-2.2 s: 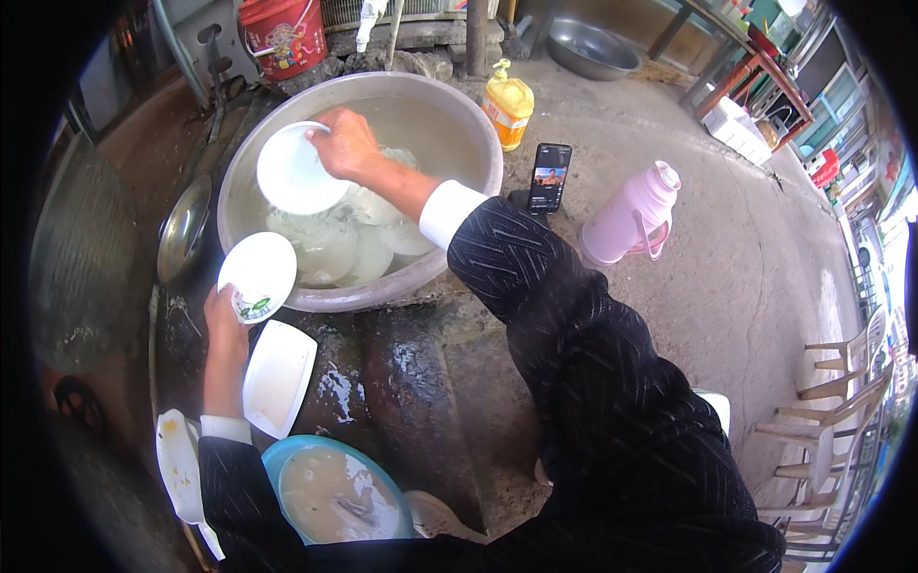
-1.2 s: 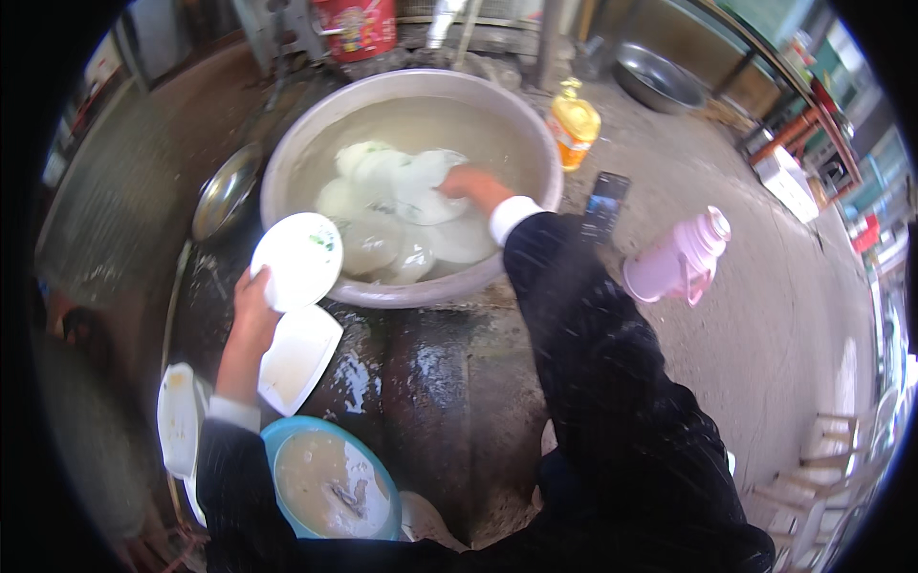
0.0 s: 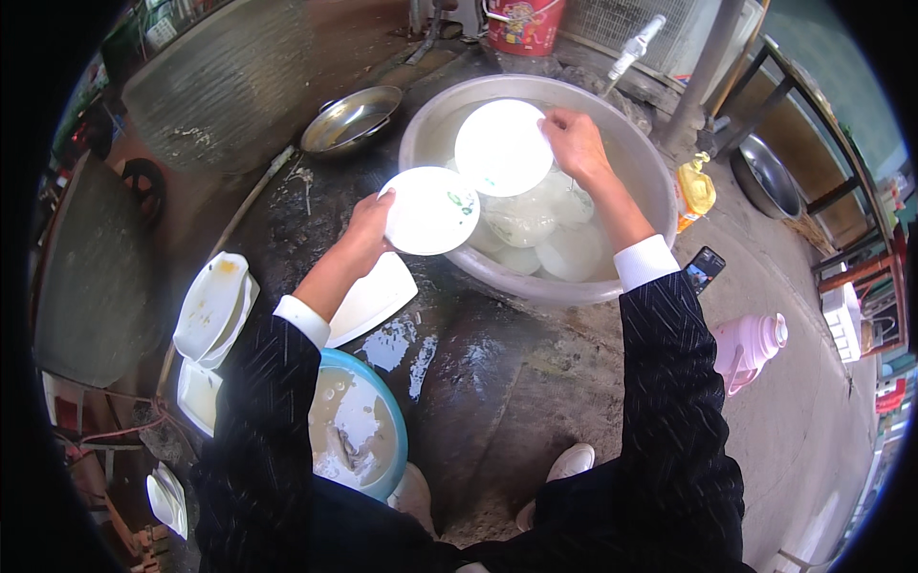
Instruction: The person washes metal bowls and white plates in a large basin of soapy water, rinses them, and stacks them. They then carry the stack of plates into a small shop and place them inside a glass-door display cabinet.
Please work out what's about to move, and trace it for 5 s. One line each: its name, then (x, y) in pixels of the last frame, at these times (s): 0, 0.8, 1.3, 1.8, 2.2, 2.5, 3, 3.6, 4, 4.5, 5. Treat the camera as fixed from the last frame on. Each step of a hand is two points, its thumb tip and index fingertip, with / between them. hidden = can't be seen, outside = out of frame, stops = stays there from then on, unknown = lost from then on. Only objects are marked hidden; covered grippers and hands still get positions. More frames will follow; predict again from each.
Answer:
stack of white bowls: (429, 211) (414, 205) (415, 204) (414, 209) (420, 206) (421, 207) (413, 205) (414, 204) (411, 203) (417, 205) (413, 211)
white bowl with green pattern: (503, 148) (426, 204) (430, 204) hidden hidden hidden hidden hidden hidden hidden hidden
white bowl with green pattern: hidden (501, 207) (514, 143) (430, 193) (420, 203) (420, 204) (412, 201) (412, 201) (409, 200) hidden hidden
white bowl with green pattern: hidden hidden hidden hidden (563, 252) (562, 249) (518, 242) (527, 211) (566, 142) (437, 188) (422, 203)
right hand: (540, 124)/(540, 126) (516, 218)/(518, 215) (532, 138)/(534, 129) (464, 167)/(467, 167) (546, 162)/(551, 168) (558, 228)/(564, 225) (523, 256)/(526, 249) (538, 233)/(536, 226) (569, 132)/(567, 126) (461, 154)/(456, 158) (436, 184)/(441, 173)

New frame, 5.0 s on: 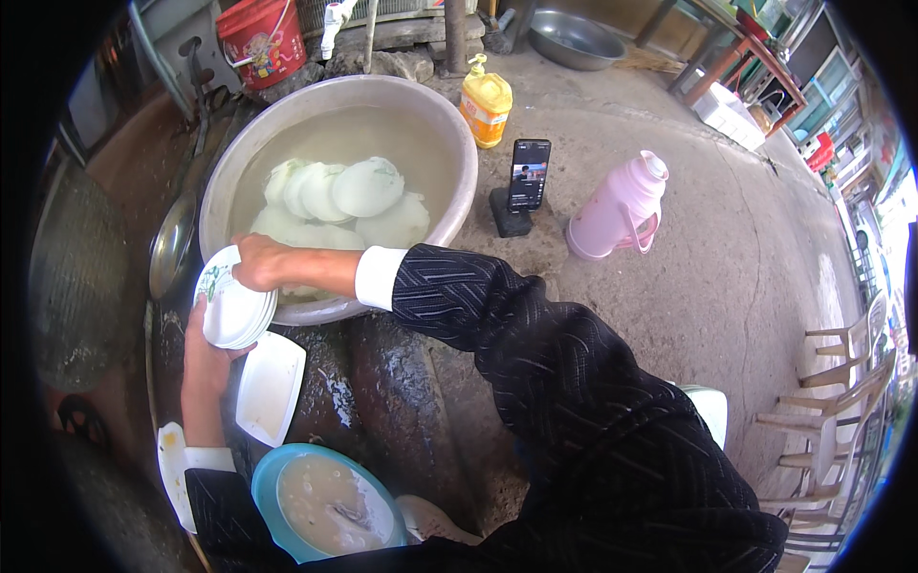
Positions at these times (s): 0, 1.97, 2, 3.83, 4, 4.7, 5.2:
white bowl with green pattern: hidden (328, 203) (328, 205) (243, 300) (244, 299) (247, 295) hidden
white bowl with green pattern: hidden hidden hidden (317, 204) (323, 246) (237, 198) (244, 290)
left hand: (207, 298)/(223, 291) (220, 307)/(225, 296) (219, 307)/(225, 295) (216, 303)/(225, 298) (217, 303)/(227, 297) (188, 295)/(226, 286) (214, 304)/(226, 294)
right hand: (236, 268)/(239, 252) (348, 218)/(353, 216) (347, 218)/(351, 217) (322, 229)/(338, 217) (320, 247)/(328, 241) (237, 158)/(250, 158) (296, 198)/(324, 193)

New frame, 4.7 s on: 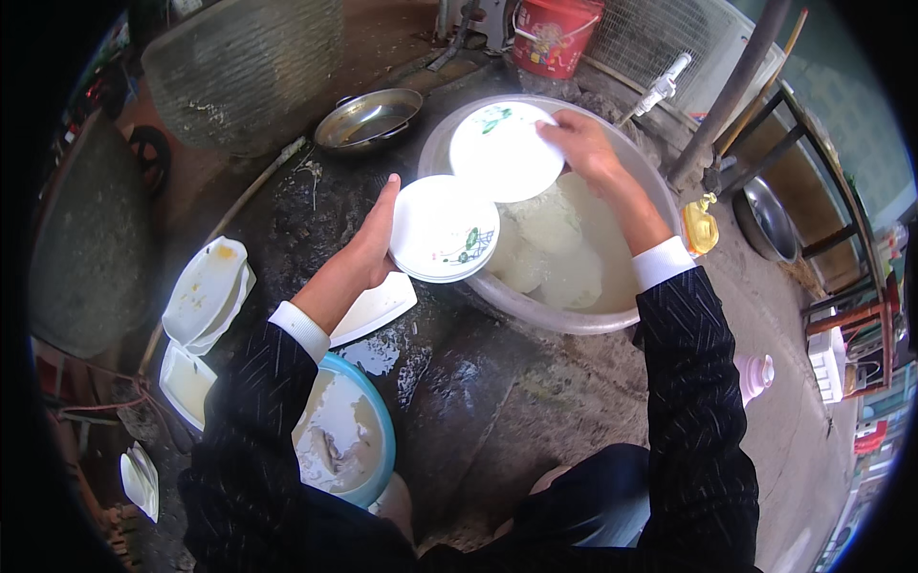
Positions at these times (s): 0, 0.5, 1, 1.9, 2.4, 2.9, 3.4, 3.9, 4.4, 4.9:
stack of white bowls: (442, 229) (438, 226) (424, 228) (430, 225) (429, 222) (425, 221) (423, 220) (428, 223) stops
white bowl with green pattern: (505, 150) (440, 219) (421, 222) (426, 220) hidden hidden hidden hidden hidden hidden
white bowl with green pattern: hidden (551, 222) (525, 207) (513, 137) (435, 215) (431, 214) (428, 212) (435, 215) hidden hidden
white bowl with green pattern: hidden hidden hidden hidden (524, 260) (490, 249) (518, 243) (526, 138) (439, 206) (433, 210)
white bowl with green pattern: hidden hidden hidden hidden hidden hidden hidden hidden (512, 257) (481, 240)
left hand: (397, 179)/(424, 201) (410, 206)/(416, 206) (398, 206)/(414, 210) (398, 177)/(431, 193) (402, 198)/(417, 207) (400, 202)/(412, 201) (393, 194)/(412, 200) (396, 176)/(427, 192) (410, 197)/(423, 208) (405, 196)/(424, 202)
right hand: (536, 125)/(538, 132) (524, 187)/(542, 202) (526, 234)/(532, 232) (545, 130)/(542, 127) (505, 165)/(493, 183) (489, 254)/(502, 251) (529, 234)/(525, 234) (549, 124)/(548, 131) (498, 165)/(512, 176) (475, 223)/(478, 221)

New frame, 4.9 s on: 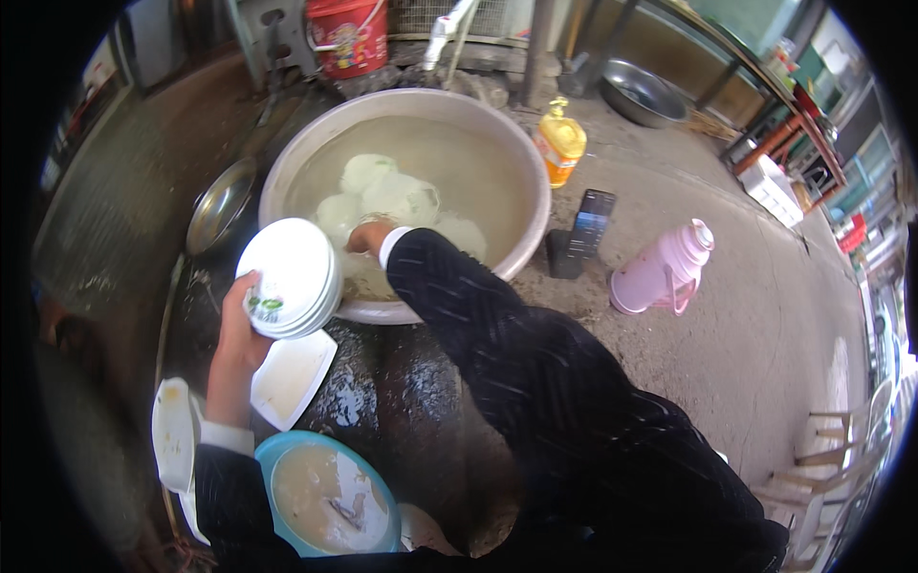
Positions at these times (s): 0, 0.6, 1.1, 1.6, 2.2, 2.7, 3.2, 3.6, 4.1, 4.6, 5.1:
white bowl with green pattern: (361, 261) (353, 221) (379, 213) (301, 224) (280, 262) (278, 264) (280, 265) (284, 261) (281, 264) hidden hidden
white bowl with green pattern: hidden hidden hidden hidden (377, 269) (370, 266) (379, 259) (373, 217) (340, 159) (277, 249) (286, 260)
white bowl with green pattern: hidden hidden hidden hidden hidden hidden hidden hidden (410, 265) (410, 265) (386, 263)
right hand: (350, 248)/(353, 243) (373, 215)/(369, 211) (387, 191)/(390, 189) (320, 174)/(329, 187) (372, 266)/(369, 261) (379, 272)/(376, 266) (389, 247)/(384, 242) (378, 200)/(382, 196) (355, 137)/(361, 140) (285, 186)/(290, 193) (373, 236)/(389, 232)

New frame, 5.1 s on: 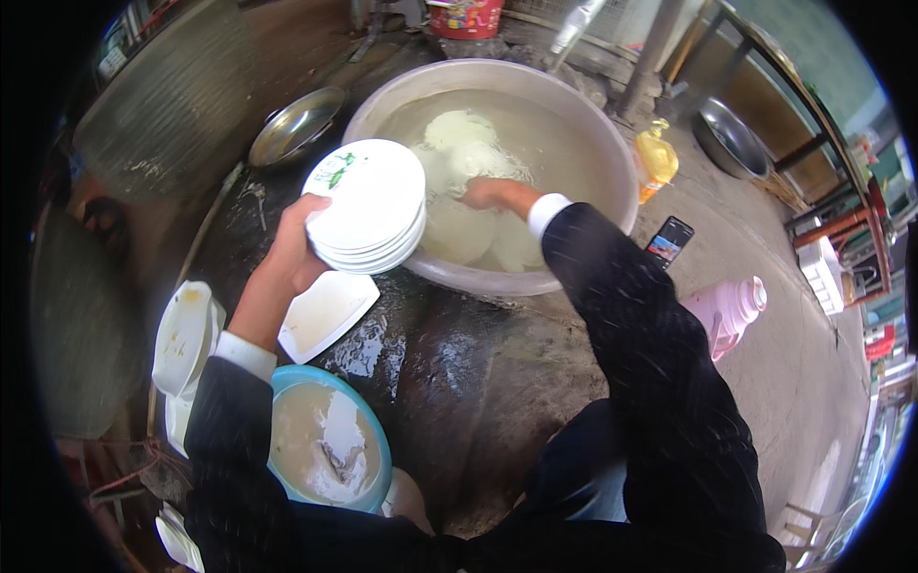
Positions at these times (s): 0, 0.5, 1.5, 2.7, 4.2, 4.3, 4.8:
white bowl with green pattern: (459, 226) (450, 230) (439, 109) (363, 186) hidden hidden hidden
white bowl with green pattern: hidden hidden hidden (510, 235) (368, 185) (366, 189) (351, 190)
left hand: (321, 197)/(346, 197) (320, 198)/(346, 193) (300, 168)/(355, 174) (317, 182)/(350, 190) (322, 187)/(350, 194) (321, 189)/(348, 196) (310, 194)/(343, 194)
right hand: (450, 197)/(465, 198) (443, 219)/(456, 209) (441, 96)/(431, 106) (510, 232)/(527, 226) (442, 114)/(464, 136) (466, 150)/(492, 159) (490, 186)/(490, 183)

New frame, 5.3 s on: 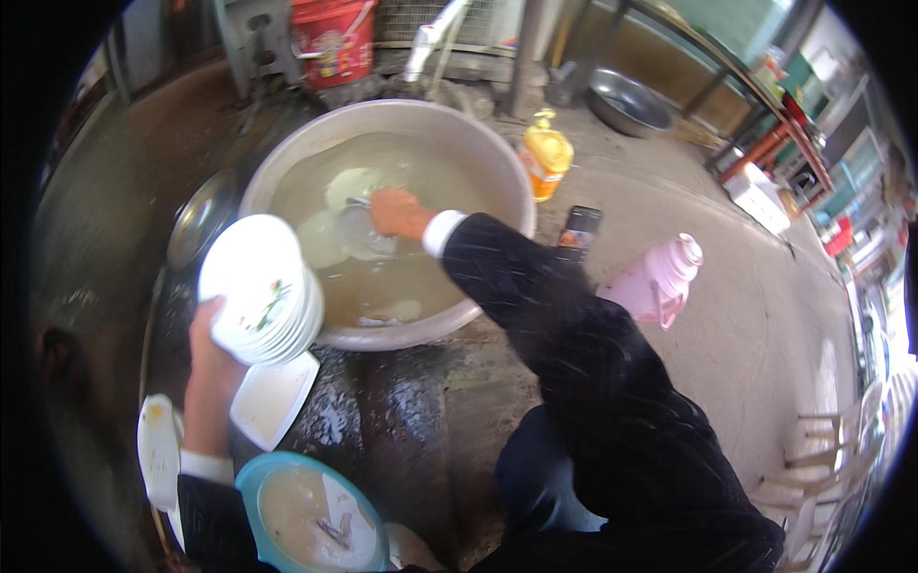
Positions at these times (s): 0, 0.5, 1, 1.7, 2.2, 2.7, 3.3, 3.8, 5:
stack of white bowls: (261, 291) (269, 287) (268, 289) (277, 279) (275, 283) (269, 294) (262, 286) (269, 284) (270, 285)
white bowl with green pattern: (366, 229) (358, 154) (251, 276) (263, 268) (261, 273) hidden hidden hidden hidden
white bowl with green pattern: hidden (357, 295) (357, 295) (348, 230) (345, 199) (248, 238) (256, 266) (266, 262) hidden
left hand: (217, 294)/(248, 278) (222, 288)/(256, 280) (204, 276)/(252, 269) (225, 275)/(264, 268) (220, 277)/(262, 269) (194, 278)/(250, 267) (201, 287)/(246, 281) (206, 281)/(247, 282) (194, 282)/(236, 277)
right hand: (387, 224)/(387, 217) (375, 122)/(383, 120) (247, 201)/(273, 207) (390, 263)/(391, 257) (352, 170)/(358, 168) (254, 185)/(269, 193) (323, 243)/(342, 237) (329, 218)/(329, 223) (293, 152)/(315, 166)

